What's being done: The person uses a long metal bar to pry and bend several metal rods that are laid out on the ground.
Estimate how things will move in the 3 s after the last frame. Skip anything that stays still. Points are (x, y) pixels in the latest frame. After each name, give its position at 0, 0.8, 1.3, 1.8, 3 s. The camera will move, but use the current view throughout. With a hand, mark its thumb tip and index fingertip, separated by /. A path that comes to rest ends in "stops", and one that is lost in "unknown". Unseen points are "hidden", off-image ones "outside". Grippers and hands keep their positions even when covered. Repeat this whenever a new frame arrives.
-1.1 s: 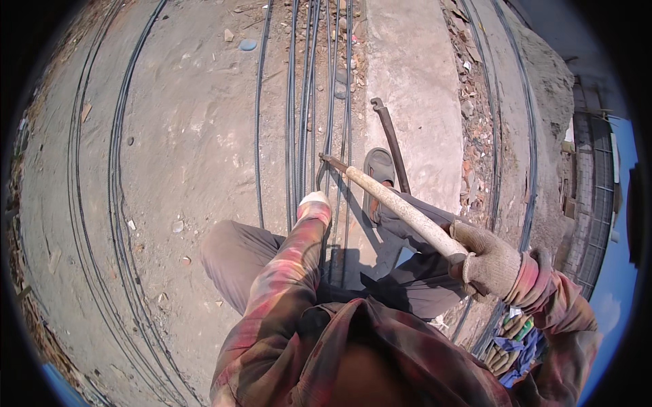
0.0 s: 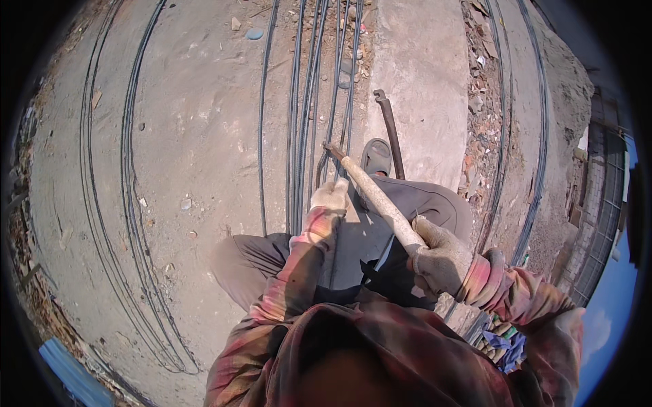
long pale metal bending bar: (383, 205) (444, 156) (403, 215) (361, 255) (315, 285)
steel rebar rod: (327, 151) (435, 74) (393, 127) (344, 168) (291, 217)
left hand: (346, 187)/(348, 194) (471, 213)/(448, 234) (400, 300)/(411, 293) (349, 339)/(353, 326) (311, 347)/(315, 336)
right hand: (410, 257)/(407, 246) (440, 224)/(432, 224) (398, 282)/(394, 275) (357, 325)/(365, 301) (319, 328)/(329, 308)

